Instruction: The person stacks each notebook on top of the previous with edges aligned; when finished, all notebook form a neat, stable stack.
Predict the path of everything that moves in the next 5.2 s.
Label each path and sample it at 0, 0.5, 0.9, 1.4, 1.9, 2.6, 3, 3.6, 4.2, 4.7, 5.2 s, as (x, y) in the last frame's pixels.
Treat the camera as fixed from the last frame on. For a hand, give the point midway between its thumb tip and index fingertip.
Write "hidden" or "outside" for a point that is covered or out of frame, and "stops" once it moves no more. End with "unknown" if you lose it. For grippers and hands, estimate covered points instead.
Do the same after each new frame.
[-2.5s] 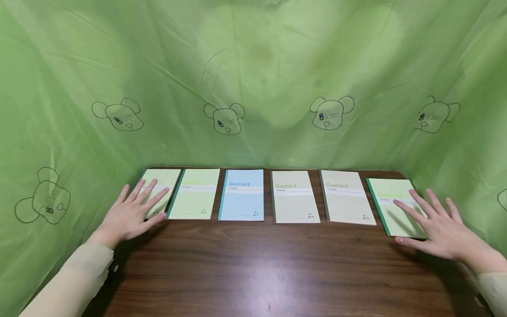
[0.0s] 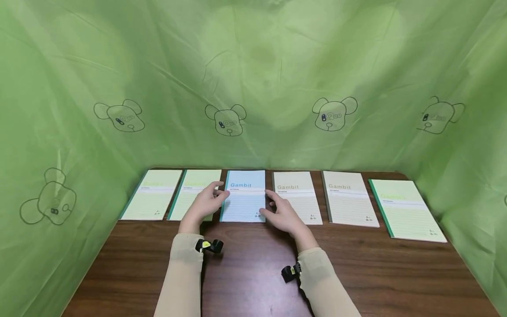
blue Gambit notebook: (243, 195) (244, 196) (245, 192) (246, 189) (254, 183) (280, 179) (294, 185) (300, 195) (298, 197) stops
left hand: (224, 187) (228, 189) (229, 188) (230, 185) (234, 183) (257, 186) (274, 192) (280, 202) (277, 204) (275, 204) (273, 203)
right hand: (262, 200) (260, 200) (262, 200) (262, 195) (271, 188) (298, 185) (313, 189) (317, 198) (317, 200) (316, 199) (313, 199)

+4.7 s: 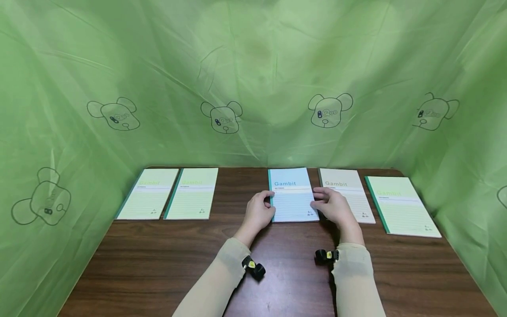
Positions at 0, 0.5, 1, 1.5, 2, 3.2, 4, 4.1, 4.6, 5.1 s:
left hand: (272, 201) (270, 201) (263, 201) (265, 200) (270, 191) (328, 203) (334, 210) (336, 212) (337, 211) (334, 207)
right hand: (313, 196) (310, 196) (301, 197) (299, 197) (305, 195) (363, 201) (366, 200) (366, 199) (366, 200) (356, 201)

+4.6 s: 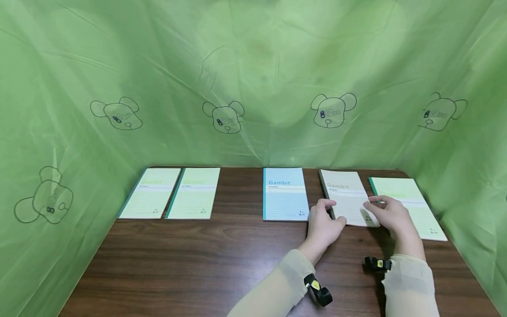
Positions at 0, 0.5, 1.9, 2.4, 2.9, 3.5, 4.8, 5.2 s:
beige Gambit notebook: (349, 197) (341, 194) (294, 180) (286, 187) (285, 192) stops
left hand: (340, 213) (336, 209) (274, 187) (267, 196) (266, 199) (267, 199) (266, 198) (266, 195)
right hand: (370, 202) (359, 202) (313, 188) (304, 196) (302, 199) (304, 204) stops

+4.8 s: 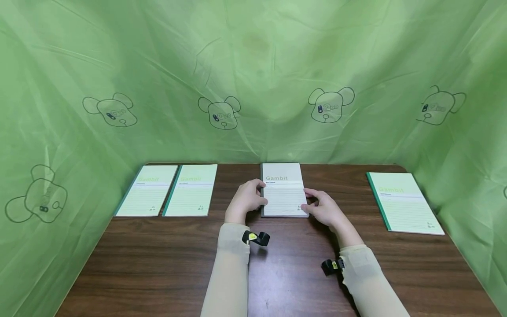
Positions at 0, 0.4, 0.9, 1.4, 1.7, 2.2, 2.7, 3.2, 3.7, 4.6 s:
green Gambit notebook: (404, 203) (404, 203) (404, 203) (404, 203) (404, 203) (402, 203) (377, 197) (364, 196) (357, 193) (341, 186)
left hand: (264, 195) (264, 191) (292, 181) (335, 200) (348, 211) (375, 216) (364, 207) (349, 199) (343, 199) (321, 195)
right hand: (303, 199) (304, 200) (341, 192) (395, 199) (411, 204) (420, 211) (395, 207) (386, 201) (378, 199) (362, 191)

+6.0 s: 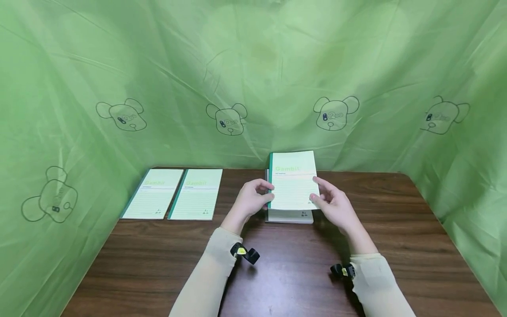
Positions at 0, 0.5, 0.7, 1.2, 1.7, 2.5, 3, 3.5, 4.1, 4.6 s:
green Gambit notebook: (294, 180) (291, 186) (290, 189) (288, 192) stops
left hand: (273, 194) (272, 199) (272, 200) (269, 200) (266, 197) (267, 197) (266, 197) (266, 197) (266, 196) (253, 189)
right hand: (312, 187) (308, 193) (307, 197) (306, 200) (308, 207) (307, 204) (306, 205) (305, 206) (306, 203) (286, 197)

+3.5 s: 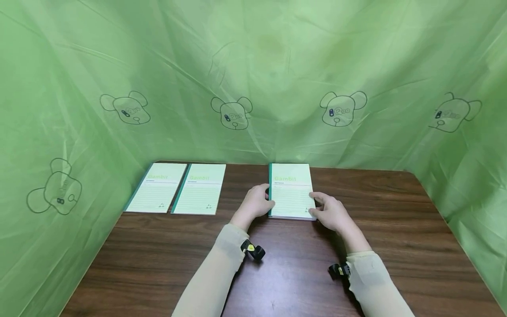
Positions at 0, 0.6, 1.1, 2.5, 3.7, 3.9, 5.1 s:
green Gambit notebook: (200, 188) (200, 188) (200, 188) (200, 188) (213, 191) (213, 192) (245, 176)
left hand: (270, 193) (270, 192) (257, 185) (177, 188) (192, 191) (192, 188) (221, 178)
right hand: (310, 203) (311, 200) (290, 194) (222, 197) (231, 198) (231, 198) (260, 181)

